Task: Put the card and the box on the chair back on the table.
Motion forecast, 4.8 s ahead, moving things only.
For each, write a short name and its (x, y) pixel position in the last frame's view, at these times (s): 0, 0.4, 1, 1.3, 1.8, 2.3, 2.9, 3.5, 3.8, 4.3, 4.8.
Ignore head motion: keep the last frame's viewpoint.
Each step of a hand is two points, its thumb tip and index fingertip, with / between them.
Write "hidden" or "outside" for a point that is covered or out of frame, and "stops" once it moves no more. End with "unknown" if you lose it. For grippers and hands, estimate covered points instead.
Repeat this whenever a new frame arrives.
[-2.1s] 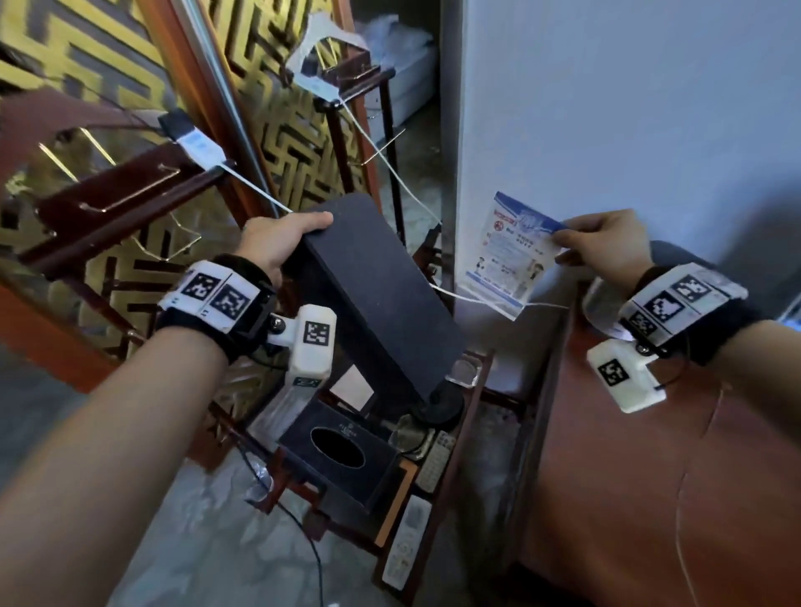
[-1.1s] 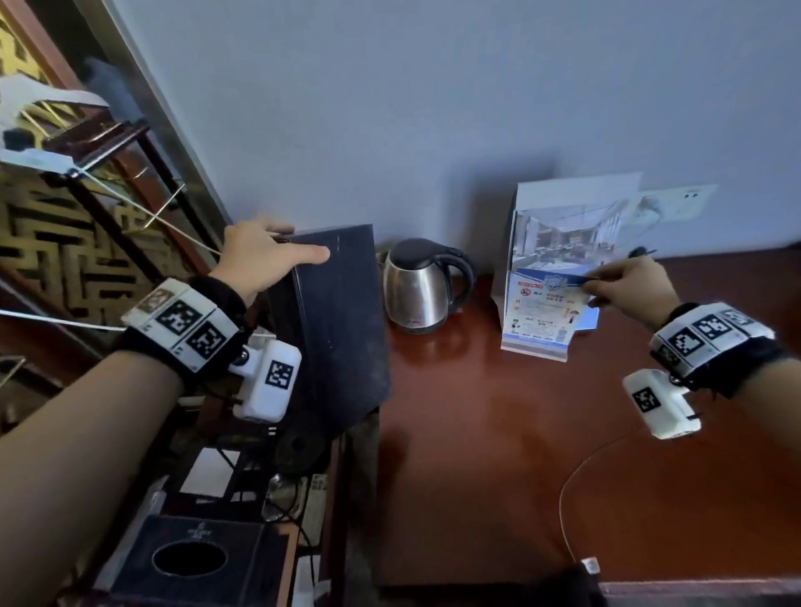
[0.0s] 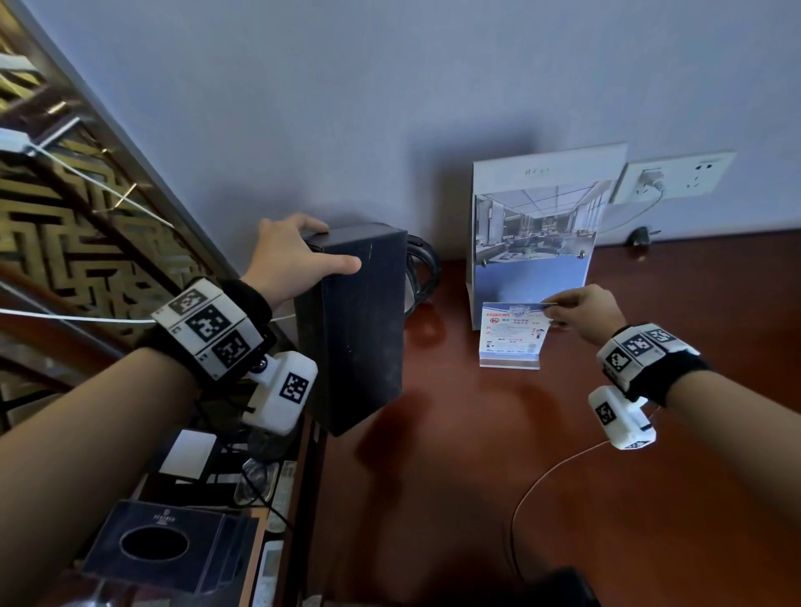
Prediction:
dark leather tissue box: (354, 325) (358, 318) (357, 293) (345, 307) (322, 323) (314, 237) (302, 255) (366, 336) (382, 367) (394, 358) (405, 361)
left hand: (365, 261)/(334, 232) (357, 269)/(332, 216) (317, 343)/(323, 242) (293, 367)/(298, 256) (206, 397)/(225, 278) (170, 262)/(242, 287) (190, 298)/(203, 303) (268, 332)/(287, 338) (289, 365)/(298, 382) (335, 377)/(337, 381) (336, 405)/(340, 375)
right hand: (550, 312)/(546, 305) (548, 304)/(543, 290) (427, 278)/(417, 334) (352, 278)/(329, 326) (354, 287)/(329, 305) (299, 265)/(369, 224) (435, 189)/(419, 211) (442, 298)/(421, 317) (447, 344)/(439, 362) (449, 332)/(441, 347) (460, 343)/(453, 349)

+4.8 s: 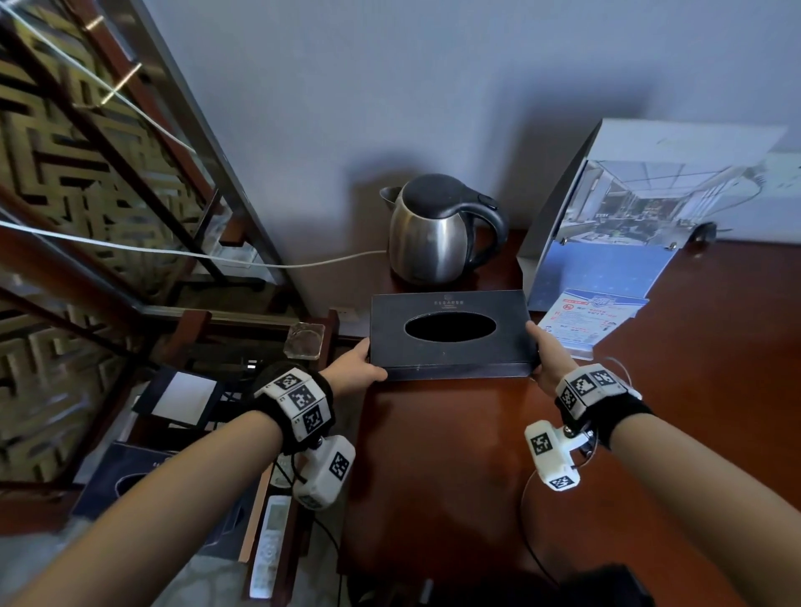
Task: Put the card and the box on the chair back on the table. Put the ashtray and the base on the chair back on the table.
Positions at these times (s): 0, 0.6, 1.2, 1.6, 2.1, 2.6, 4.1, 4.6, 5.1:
clear glass ashtray: (304, 340) (304, 340) (304, 340) (304, 340) (304, 340) (304, 340) (298, 341) (280, 313) (223, 283)
round black kettle base with cord: (281, 388) (281, 388) (281, 388) (281, 388) (281, 388) (281, 388) (281, 380) (211, 332) (114, 290)
left hand: (382, 376)/(383, 342) (376, 359)/(372, 317) (373, 354)/(370, 316) (328, 327)/(332, 318) (180, 397)/(181, 391) (187, 408)/(193, 404) (287, 373)/(264, 374) (214, 320)/(185, 324) (107, 269)/(74, 279)
right hand: (522, 324)/(510, 329) (521, 358)/(510, 346) (522, 355)/(522, 345) (453, 326)/(450, 303) (310, 367)/(300, 350) (282, 363)/(290, 345) (300, 355)/(304, 312) (276, 332)/(297, 282) (242, 305)/(253, 237)

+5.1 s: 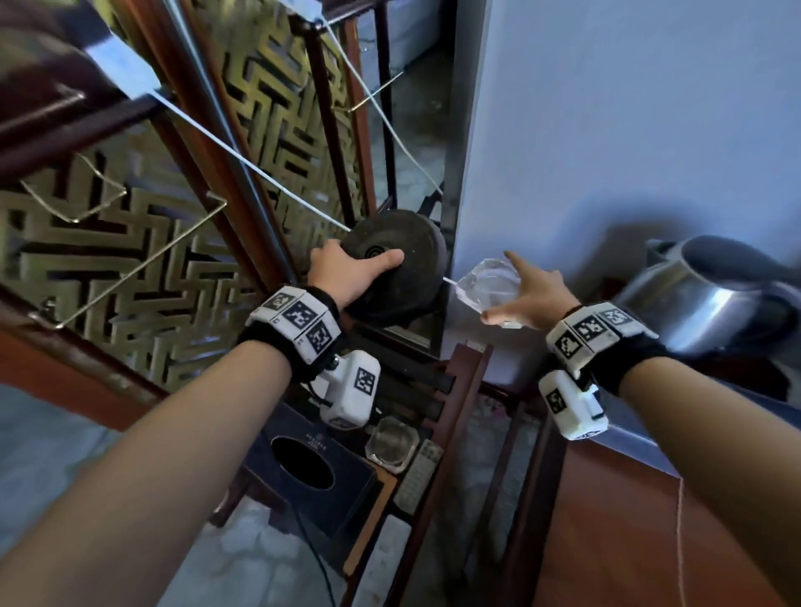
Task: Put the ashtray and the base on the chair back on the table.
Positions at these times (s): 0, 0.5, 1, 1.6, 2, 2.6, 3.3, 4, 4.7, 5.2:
clear glass ashtray: (489, 289) (572, 213) outside outside outside outside outside stops
round black kettle base with cord: (392, 265) (408, 101) outside outside outside outside outside hidden hidden hidden
left hand: (404, 245)/(350, 245) (453, 42)/(359, 84) outside unknown
right hand: (487, 316)/(510, 252) (559, 263)/(586, 155) (770, 345)/(800, 204) outside outside outside outside/(766, 427) (462, 583)/(410, 469) (408, 489)/(391, 397) (356, 490)/(349, 469)

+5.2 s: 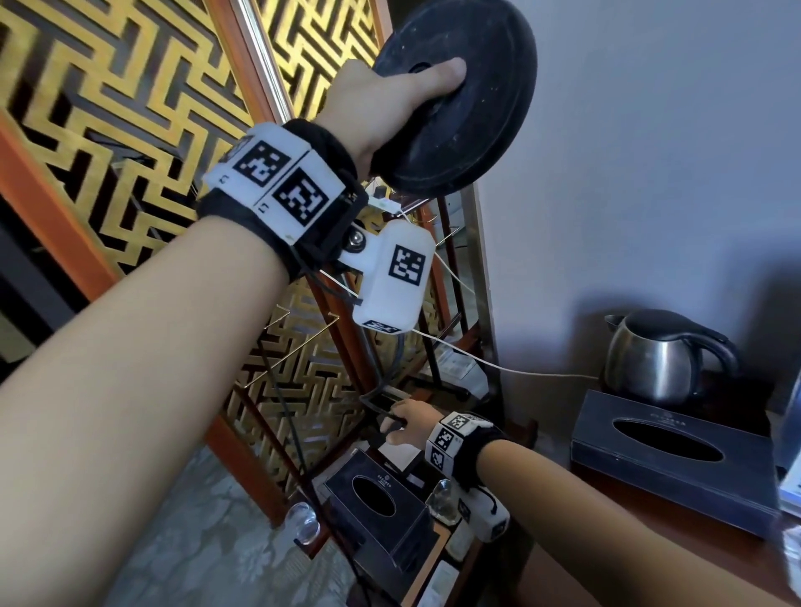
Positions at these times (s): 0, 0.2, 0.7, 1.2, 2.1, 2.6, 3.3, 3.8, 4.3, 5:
round black kettle base with cord: (451, 95) (438, 112) (470, 234) (618, 361) (636, 507) (643, 407) (632, 427) (625, 412) stops
steel electric kettle: (657, 358) (657, 358) (657, 358) (657, 358) (657, 358) (657, 358) (657, 358) (657, 358) (653, 352) (660, 296)
left hand: (463, 61)/(399, 83) (458, 83)/(392, 95) (491, 229)/(455, 206) (648, 378)/(606, 306) (666, 501)/(577, 445) (669, 396)/(590, 357) (613, 425)/(599, 398) (608, 407)/(612, 415) (588, 419)/(583, 425) (582, 400)/(582, 410)
right hand: (388, 432)/(387, 430) (394, 424)/(394, 438) (537, 398)/(538, 411) (718, 372)/(707, 402) (764, 543)/(744, 542) (777, 455)/(750, 454) outside/(781, 473) (723, 403)/(731, 389) (686, 349)/(719, 339) (703, 294)/(729, 295)

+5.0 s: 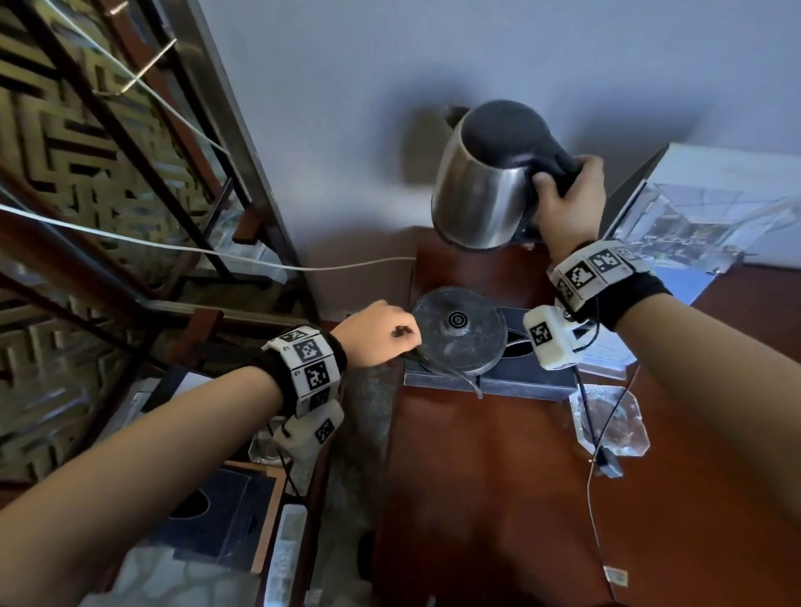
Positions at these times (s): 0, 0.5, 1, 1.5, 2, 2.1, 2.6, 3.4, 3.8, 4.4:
round black kettle base with cord: (458, 330) (453, 351) (451, 359) (449, 359) (451, 362) (448, 362) (455, 366) (446, 361) (445, 358) (432, 294)
steel electric kettle: (492, 175) (493, 278) (463, 289) (467, 295) (458, 290) (458, 289) (479, 296) (480, 296) (478, 295) (467, 212)
left hand: (417, 337)/(417, 345) (411, 329)/(396, 327) (405, 345)/(393, 334) (406, 354)/(392, 307) (422, 358)/(405, 303) (429, 349)/(407, 296) (412, 329)/(411, 316) (421, 289)/(427, 310) (421, 282)/(431, 315) (400, 212)/(420, 243)
right hand: (544, 175)/(564, 173) (567, 270)/(586, 266) (520, 276)/(547, 275) (517, 311)/(540, 290) (506, 295)/(517, 241) (511, 290)/(516, 245) (539, 305)/(585, 248) (512, 332)/(508, 321) (510, 332)/(506, 308) (509, 261)/(501, 244)

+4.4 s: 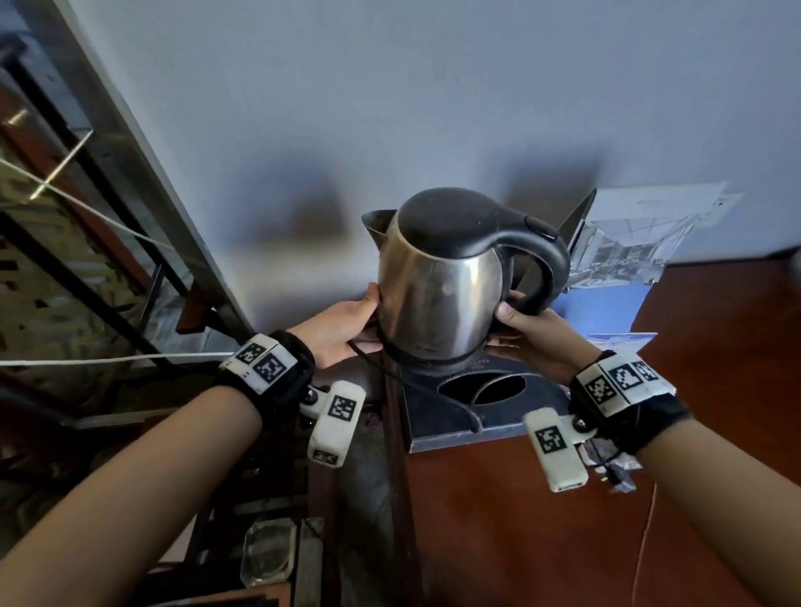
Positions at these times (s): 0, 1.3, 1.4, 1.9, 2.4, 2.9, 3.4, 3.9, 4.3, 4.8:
round black kettle base with cord: (432, 360) (440, 331) (440, 332) (440, 338) (440, 338) (447, 340) (452, 341) (452, 339) (447, 340) (444, 339)
steel electric kettle: (443, 274) (449, 295) (447, 295) (446, 290) stops
left hand: (376, 283)/(398, 308) (421, 304)/(411, 312) (419, 314)/(409, 309) (410, 277)/(402, 257) (406, 277)/(391, 264) (461, 373)/(463, 361) (439, 349)/(444, 354) (383, 288)/(390, 286) (338, 260)/(346, 261) (358, 260)/(353, 248)
right hand: (503, 317)/(480, 296) (490, 325)/(482, 310) (489, 320)/(489, 305) (499, 258)/(513, 268) (508, 257)/(503, 272) (572, 393)/(578, 390) (593, 399)/(592, 413) (531, 192)/(526, 198) (482, 210)/(485, 209) (490, 214)/(488, 230)

